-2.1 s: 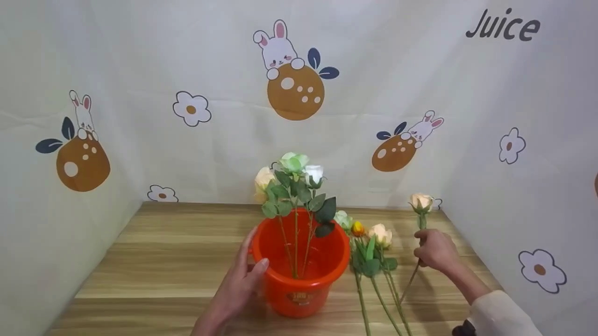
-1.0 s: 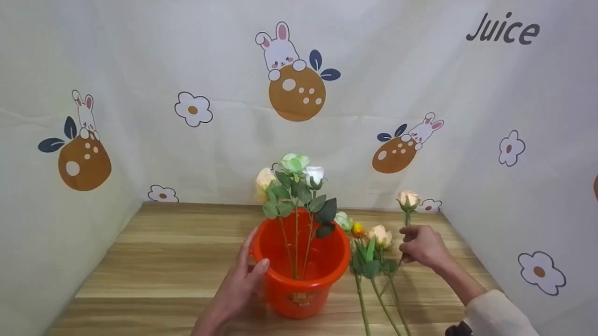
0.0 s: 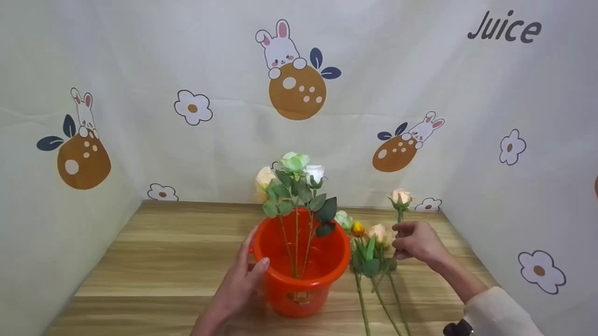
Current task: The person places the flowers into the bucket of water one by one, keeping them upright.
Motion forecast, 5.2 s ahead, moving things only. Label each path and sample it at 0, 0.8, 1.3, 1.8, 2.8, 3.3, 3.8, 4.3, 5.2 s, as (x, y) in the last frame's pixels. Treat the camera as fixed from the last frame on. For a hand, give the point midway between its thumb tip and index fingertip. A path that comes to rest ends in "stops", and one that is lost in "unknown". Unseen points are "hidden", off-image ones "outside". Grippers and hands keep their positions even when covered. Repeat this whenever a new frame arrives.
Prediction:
small peach rose: (400, 221) (391, 220) (387, 217) (384, 217) (383, 211) (378, 204) (373, 201) (366, 197) (350, 202)
right hand: (389, 239) (381, 235) (376, 231) (373, 229) (369, 222) (364, 217) (359, 216) (350, 216) (335, 222)

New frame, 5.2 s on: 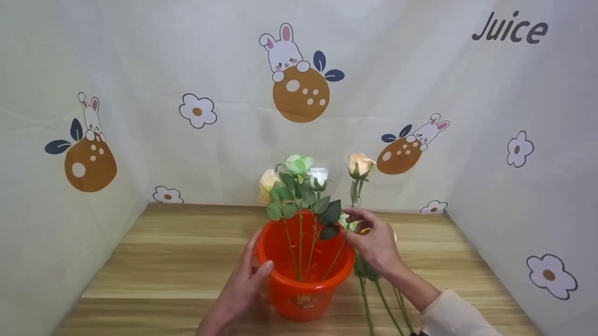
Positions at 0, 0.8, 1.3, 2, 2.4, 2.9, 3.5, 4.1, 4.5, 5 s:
small peach rose: (354, 204) (337, 208) (334, 209) (332, 213) stops
right hand: (339, 224) (324, 232) (321, 234) (317, 242) (314, 244) (318, 240) (328, 232) (348, 229) (364, 235) (375, 249)

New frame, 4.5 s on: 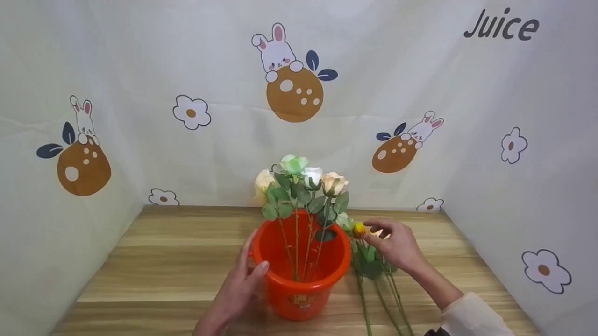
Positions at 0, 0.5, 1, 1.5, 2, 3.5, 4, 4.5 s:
large peach rose: (389, 274) (389, 274) (389, 274) (389, 274) (389, 272) (395, 266) (396, 262) (393, 258)
right hand: (360, 234) (371, 247) (379, 260) (381, 269) (381, 280) (388, 272) (388, 265) (387, 259)

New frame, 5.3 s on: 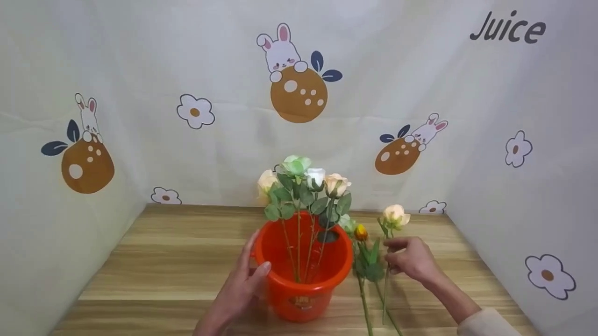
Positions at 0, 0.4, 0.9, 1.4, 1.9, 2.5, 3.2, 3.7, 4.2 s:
large peach rose: (389, 256) (384, 255) (378, 250) (376, 246) (371, 240) (370, 231) (369, 213) (357, 205) (347, 205)
right hand: (380, 254) (375, 250) (370, 245) (368, 239) (366, 232) (365, 223) (358, 212) (344, 213) (334, 216)

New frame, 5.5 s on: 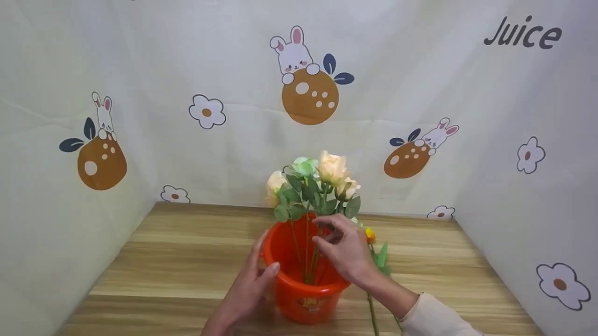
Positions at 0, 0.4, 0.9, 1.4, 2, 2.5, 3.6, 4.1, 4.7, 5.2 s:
large peach rose: (322, 209) (309, 214) (298, 220) (291, 224) (282, 228) stops
right hand: (309, 234) (301, 240) (290, 246) (287, 251) (281, 254) (279, 256) (298, 248) (321, 231) (357, 223) (373, 239)

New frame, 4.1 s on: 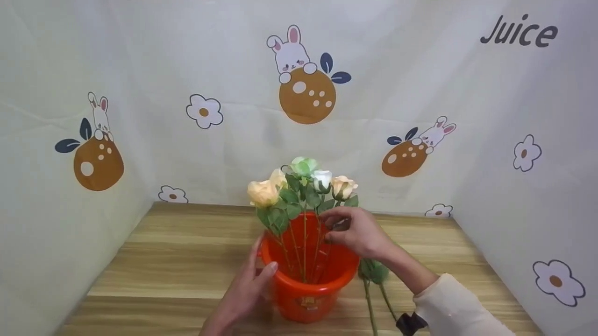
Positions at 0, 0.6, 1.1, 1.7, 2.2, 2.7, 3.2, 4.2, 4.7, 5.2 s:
orange tulip: (377, 271) (377, 271) (377, 271) (377, 271) (377, 271) (379, 268) (382, 267) (394, 258) (392, 253) (390, 250)
right hand: (319, 231) (355, 222) (370, 238) (379, 270) (382, 289) (380, 293) (382, 293) (387, 272) (384, 265) (380, 258)

